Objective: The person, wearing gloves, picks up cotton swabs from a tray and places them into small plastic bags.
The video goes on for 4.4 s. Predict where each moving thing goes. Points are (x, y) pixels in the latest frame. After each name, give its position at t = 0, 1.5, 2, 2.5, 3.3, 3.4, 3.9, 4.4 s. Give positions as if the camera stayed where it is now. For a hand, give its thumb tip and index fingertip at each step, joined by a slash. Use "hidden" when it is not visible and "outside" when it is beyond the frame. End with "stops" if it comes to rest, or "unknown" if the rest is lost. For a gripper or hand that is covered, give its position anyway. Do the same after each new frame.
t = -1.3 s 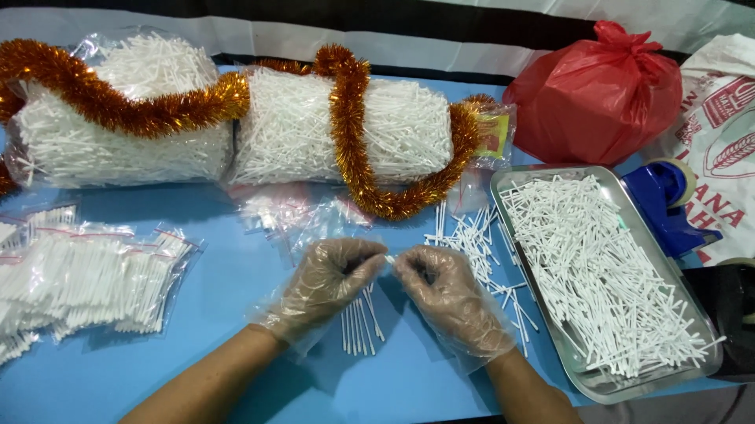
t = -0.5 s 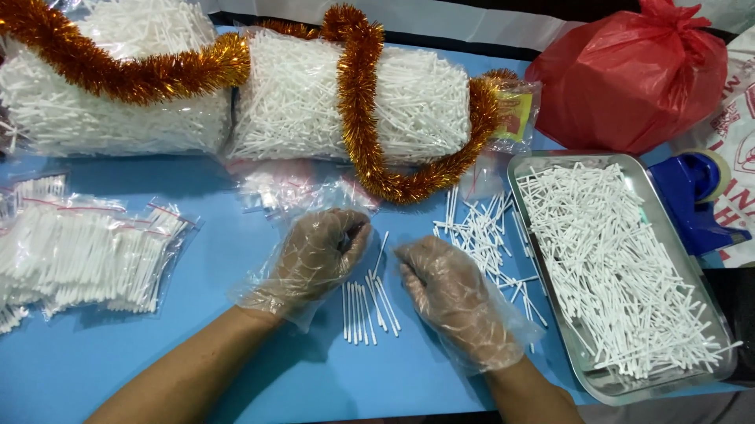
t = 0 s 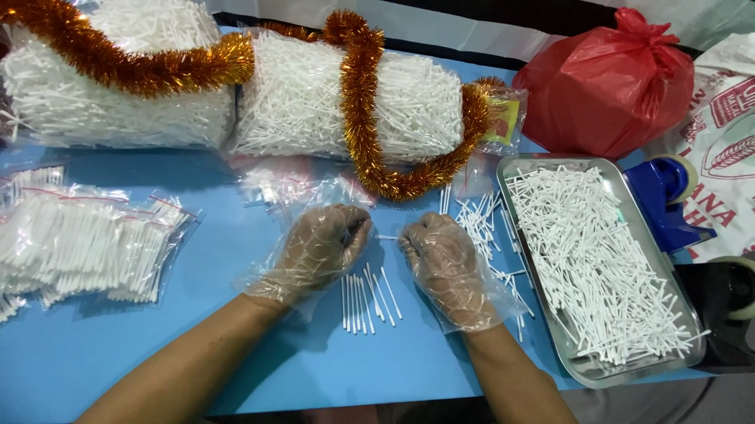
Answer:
white cotton swab: (392, 238) (400, 284) (400, 284) (400, 284) (400, 284) (400, 284) (400, 284) hidden
few white cotton swabs: (445, 199) (445, 199) (445, 199) (446, 197) (389, 234) (388, 235) (374, 229) (380, 237)
left hand: (368, 221)/(370, 225) (371, 239)/(367, 242) (371, 242)/(367, 245) (371, 238)/(364, 246) (385, 233)/(393, 232) (386, 233)/(391, 235) (366, 209)/(368, 222) (375, 214)/(373, 227)
right hand: (406, 241)/(409, 242) (399, 256)/(406, 261) (421, 257)/(426, 261) (446, 213)/(450, 226) (387, 253)/(391, 267) (385, 255)/(389, 269) (408, 277)/(410, 290) (395, 267)/(394, 280)

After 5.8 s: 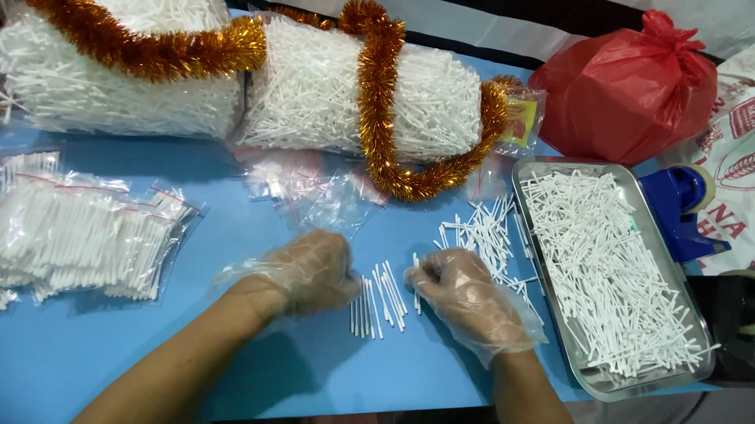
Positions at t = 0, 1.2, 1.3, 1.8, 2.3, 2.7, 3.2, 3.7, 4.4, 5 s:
pair of white cotton swabs: hidden hidden hidden (473, 218) (416, 254) (419, 266) (414, 250) (417, 261) (400, 287) (400, 287)
left hand: (376, 261)/(360, 272) (377, 227)/(369, 248) (376, 227)/(370, 247) (387, 240)/(388, 247) (415, 259)/(414, 268) (420, 272)/(411, 291) (415, 263)/(412, 281) (407, 245)/(404, 261) (393, 236)/(394, 255) (397, 240)/(396, 257)
right hand: (411, 272)/(412, 291) (464, 244)/(472, 239) (463, 246)/(473, 241) (469, 222)/(464, 235) (407, 239)/(409, 256) (419, 233)/(421, 246) (414, 237)/(412, 251) (407, 257)/(409, 272) (472, 237)/(465, 231) (458, 245)/(459, 251)

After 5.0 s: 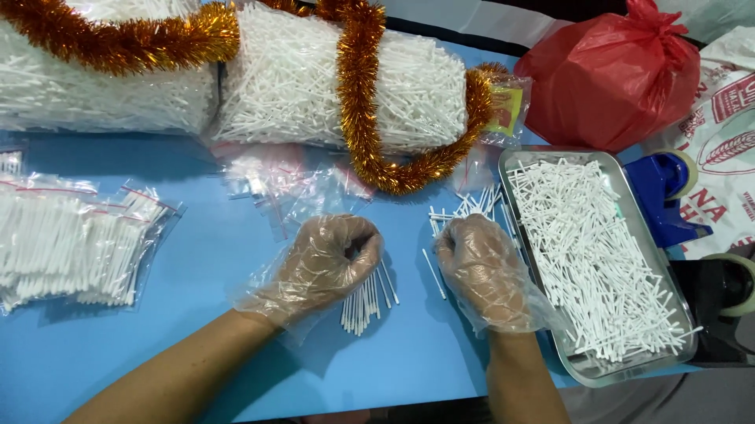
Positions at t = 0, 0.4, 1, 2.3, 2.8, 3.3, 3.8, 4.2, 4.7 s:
left hand: (380, 236)/(380, 253) (380, 236)/(380, 252) (376, 238)/(376, 250) (369, 242)/(364, 248) (373, 245)/(367, 251) (375, 247)/(368, 253) (373, 246)/(370, 248) stops
right hand: (445, 239)/(445, 244) (441, 242)/(443, 249) (451, 233)/(450, 238) (418, 294)/(419, 293) (420, 262)/(413, 255) (446, 266)/(440, 256) (425, 255)/(420, 250) (413, 247)/(410, 245) (401, 233)/(400, 235)

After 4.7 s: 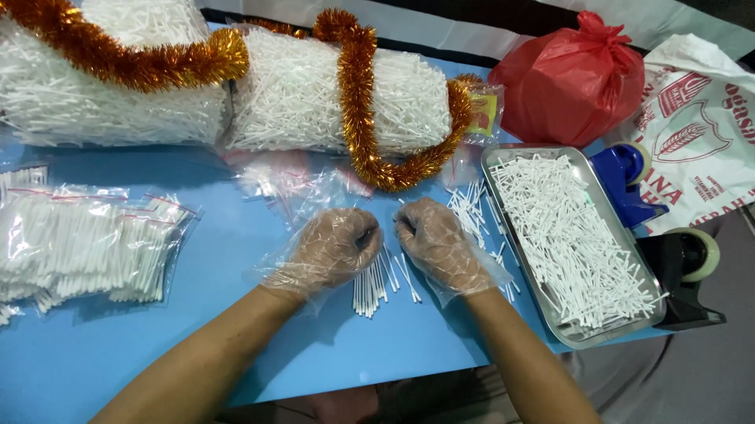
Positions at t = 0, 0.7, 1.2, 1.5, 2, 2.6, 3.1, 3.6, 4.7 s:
left hand: (377, 233)/(376, 235) (376, 232)/(371, 236) (379, 237)/(374, 241) (379, 239)/(375, 244) (379, 239)/(376, 241) (367, 237)/(361, 247) (365, 271)/(357, 283) (372, 323)/(379, 223) (331, 224)/(320, 216)
right hand: (400, 225)/(399, 227) (397, 281)/(395, 275) (469, 281)/(469, 276) (453, 283)/(454, 281) (439, 280)/(438, 274) (427, 288)/(430, 289) (394, 275)/(394, 280) (410, 265)/(395, 247) (383, 208)/(379, 209)

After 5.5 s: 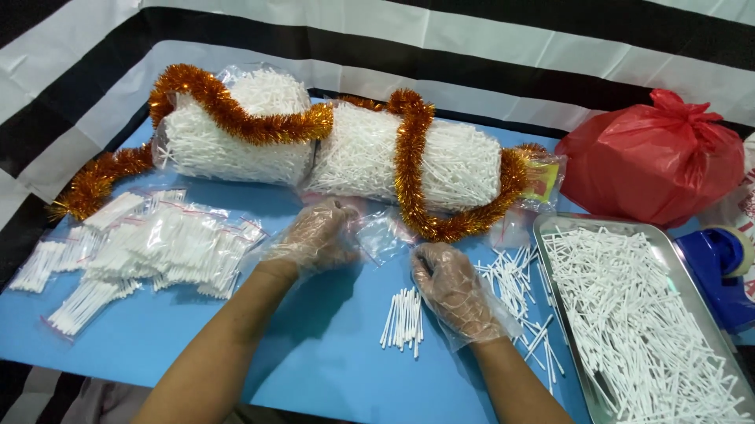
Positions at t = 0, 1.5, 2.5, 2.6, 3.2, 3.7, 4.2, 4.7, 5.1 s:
small clear zip bag: (377, 236) (397, 242) (381, 246) (384, 248) (398, 259) (403, 262) stops
left hand: (360, 256)/(355, 225) (419, 257)/(394, 192) (412, 272)/(402, 206) (414, 277)/(408, 208) (418, 289)/(419, 220) (421, 300)/(428, 232) (410, 300)/(421, 239) (417, 292)/(423, 237) (410, 297)/(424, 237)
right hand: (410, 253)/(412, 263) (409, 256)/(412, 243) (409, 250)/(401, 254) (408, 251)/(401, 259) (401, 260)/(401, 271) (413, 255)/(410, 267) (401, 271)/(400, 267) (414, 258)/(414, 268) (403, 257)/(405, 268)

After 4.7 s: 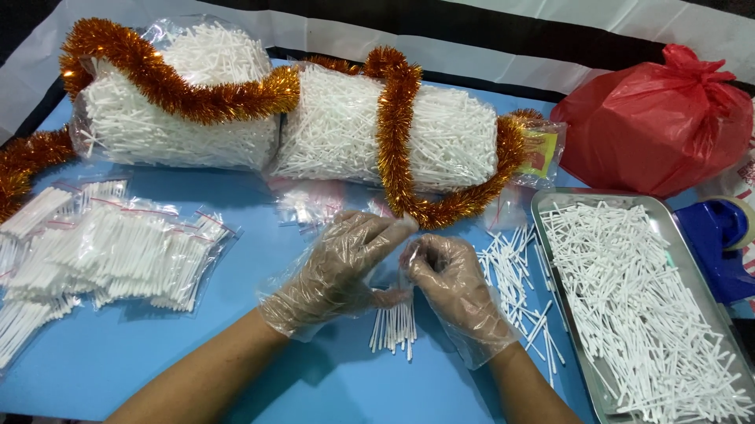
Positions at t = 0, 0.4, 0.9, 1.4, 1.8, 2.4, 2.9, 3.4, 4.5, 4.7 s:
small clear zip bag: (389, 261) (387, 265) (385, 253) (376, 256) (376, 256) (375, 245) (374, 249) (371, 244) stops
left hand: (406, 291)/(411, 230) (398, 296)/(411, 229) (396, 280)/(404, 226) (386, 280)/(400, 234) (383, 277)/(390, 235) (389, 264)/(395, 213) (387, 265)/(396, 215) (393, 261)/(393, 224) (391, 243)/(365, 216) (391, 249)/(374, 229)
right hand: (402, 257)/(402, 269) (389, 260)/(392, 272) (407, 243)/(407, 251) (383, 266)/(381, 269) (384, 270)/(373, 276) (391, 259)/(377, 250) (387, 257)/(378, 258) (390, 255)/(377, 258) (400, 318)/(416, 310) (406, 313)/(410, 315)

